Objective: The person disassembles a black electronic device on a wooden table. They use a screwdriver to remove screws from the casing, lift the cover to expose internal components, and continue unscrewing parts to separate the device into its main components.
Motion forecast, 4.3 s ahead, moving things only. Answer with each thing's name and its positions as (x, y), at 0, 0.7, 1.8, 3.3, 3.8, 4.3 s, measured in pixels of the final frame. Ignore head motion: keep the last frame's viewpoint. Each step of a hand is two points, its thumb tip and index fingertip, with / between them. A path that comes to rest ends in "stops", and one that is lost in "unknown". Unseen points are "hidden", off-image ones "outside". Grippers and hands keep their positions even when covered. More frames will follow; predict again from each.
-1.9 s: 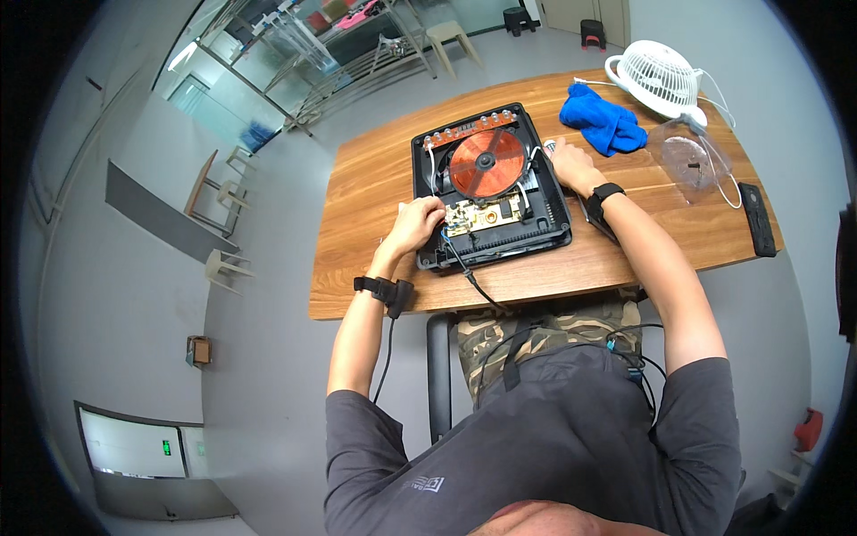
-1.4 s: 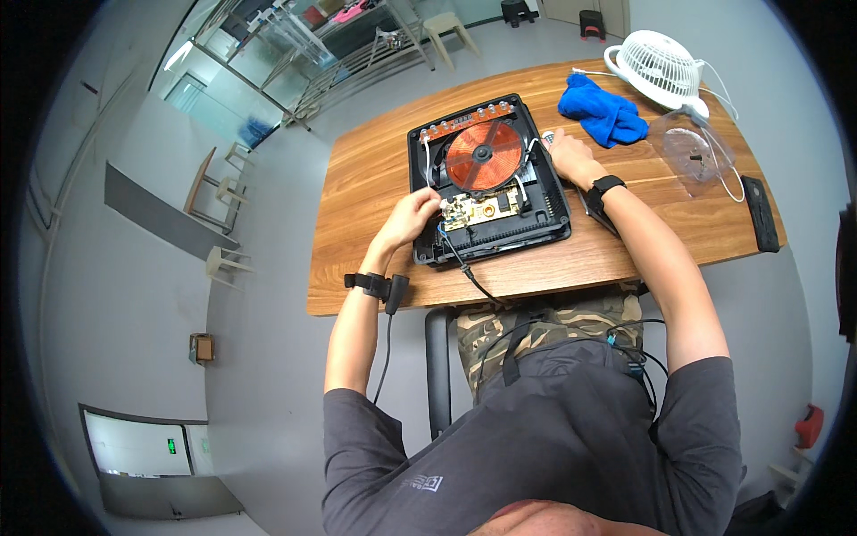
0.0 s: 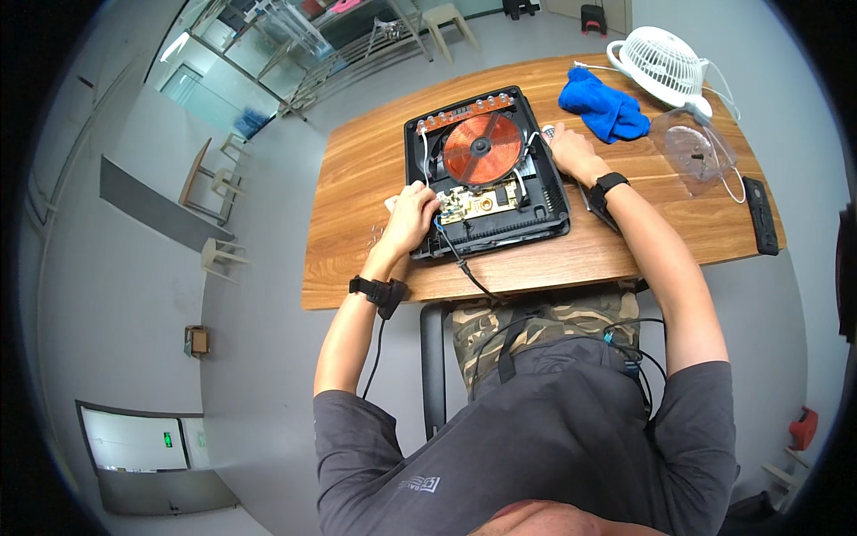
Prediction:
red-handled screwdriver with white cap: (564, 158) (566, 159) (488, 51) (418, 154) stops
left hand: (438, 202)/(434, 205) (427, 185)/(422, 189) (425, 171)/(420, 165) (432, 169)/(430, 160) (434, 171)/(425, 163) (435, 166)/(426, 156)
right hand: (540, 135)/(559, 136) (541, 135)/(561, 136) (457, 33)/(483, 35) (403, 155)/(415, 136) (399, 157)/(417, 130) (409, 141)/(408, 127)

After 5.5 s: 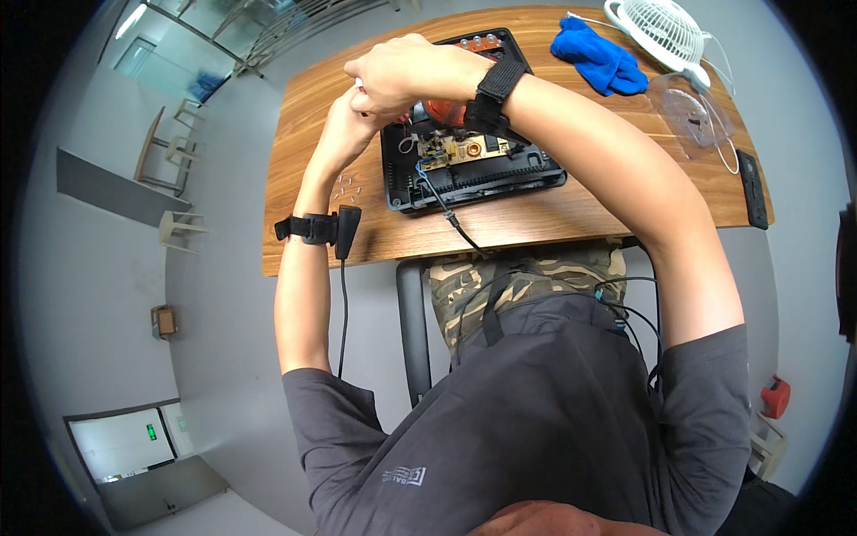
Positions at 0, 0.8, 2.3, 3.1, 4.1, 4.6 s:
red-handled screwdriver with white cap: (384, 107) (390, 99) (388, 95) (387, 95) (370, 85) (329, 101)
left hand: (397, 108)/(397, 103) (403, 108)/(397, 103) (402, 115)/(401, 108) (407, 120)/(397, 108) (388, 105)/(376, 94) (355, 158)/(353, 146)
right hand: (357, 97)/(377, 85) (366, 93)/(386, 74) (369, 104)/(390, 77) (373, 97)/(382, 71) (349, 79)/(375, 59) (298, 95)/(325, 71)

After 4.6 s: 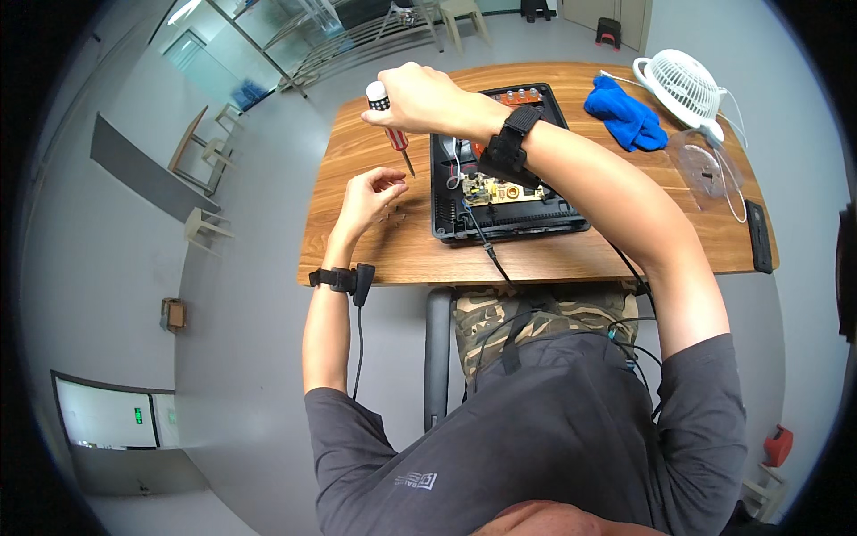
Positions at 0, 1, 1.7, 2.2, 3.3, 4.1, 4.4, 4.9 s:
red-handled screwdriver with white cap: (394, 131) (403, 133) (451, 163) (450, 165) (446, 164) (441, 166) (443, 165) (435, 170)
left hand: (405, 187)/(403, 177) (415, 188)/(413, 185) (411, 191)/(412, 178) (445, 186)/(444, 173) (438, 179)/(435, 173) (447, 181)/(434, 175) (443, 173)/(437, 165) (444, 178)/(444, 174)
right hand: (368, 120)/(392, 103) (379, 122)/(401, 101) (429, 149)/(448, 128) (430, 158)/(449, 137) (426, 161)/(446, 139) (423, 152)/(442, 147) (423, 156)/(439, 144) (414, 166)/(435, 157)

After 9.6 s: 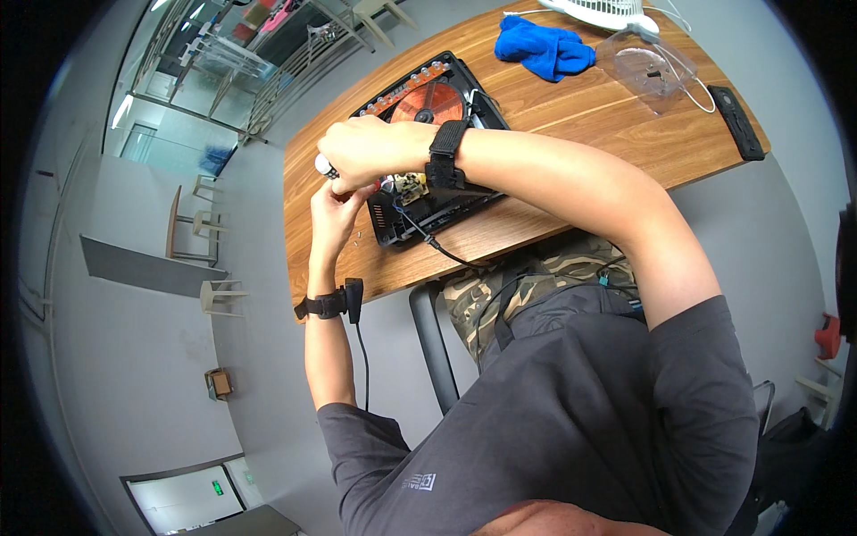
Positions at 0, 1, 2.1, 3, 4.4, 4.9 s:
red-handled screwdriver with white cap: (355, 181) (355, 160) (312, 117) (513, 116) (439, 163) (439, 163)
left hand: (371, 185)/(368, 183) (391, 209)/(389, 199) (398, 203)/(398, 193) (359, 222)/(357, 219) (442, 196)/(415, 175) (442, 195)/(419, 176)
right hand: (344, 186)/(349, 168) (332, 159)/(343, 142) (426, 50)/(454, 44) (522, 89)/(544, 79) (428, 131)/(418, 83) (426, 130)/(424, 87)

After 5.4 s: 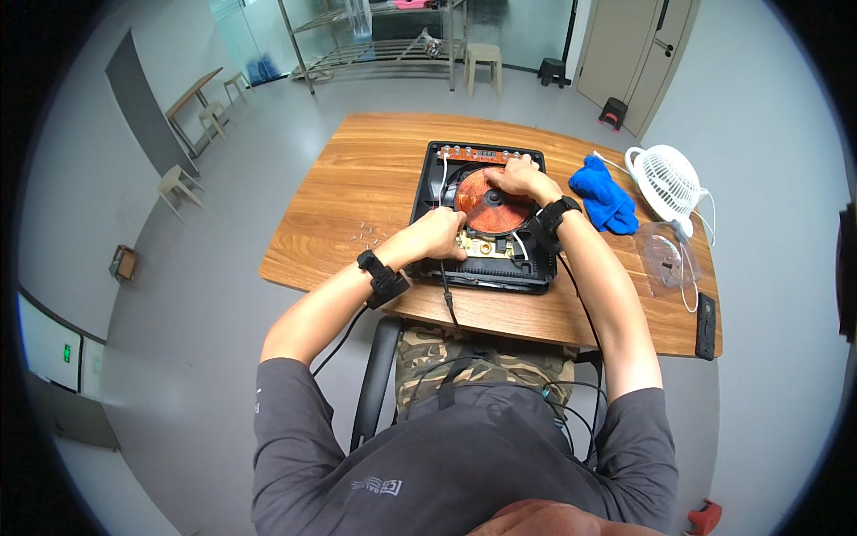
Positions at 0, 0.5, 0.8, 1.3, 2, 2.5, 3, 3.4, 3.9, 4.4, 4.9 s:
round copper induction coil: (493, 198) (495, 198) (500, 195) (497, 196) (501, 191) (497, 168) (412, 139) (374, 160) (374, 185) (369, 202) (364, 202)
yellow circuit board with power cord: (482, 247) (481, 246) (485, 245) (481, 246) (483, 240) (472, 226) (384, 209) (345, 229) (348, 237) stops
left hand: (463, 255)/(457, 230) (460, 252)/(454, 228) (465, 253)/(457, 229) (465, 249)/(452, 230) (466, 238)/(454, 225) (454, 224)/(443, 213) (361, 214)/(355, 207) (324, 236)/(324, 226) (331, 241)/(328, 227) stops
right hand: (483, 178)/(512, 160) (509, 169)/(506, 171) (515, 166)/(513, 172) (512, 164)/(512, 172) (515, 161)/(514, 169) (514, 139)/(510, 147) (430, 112)/(425, 125) (396, 139)/(391, 145) (392, 164)/(395, 170) (392, 181)/(393, 186) (371, 189)/(376, 190)

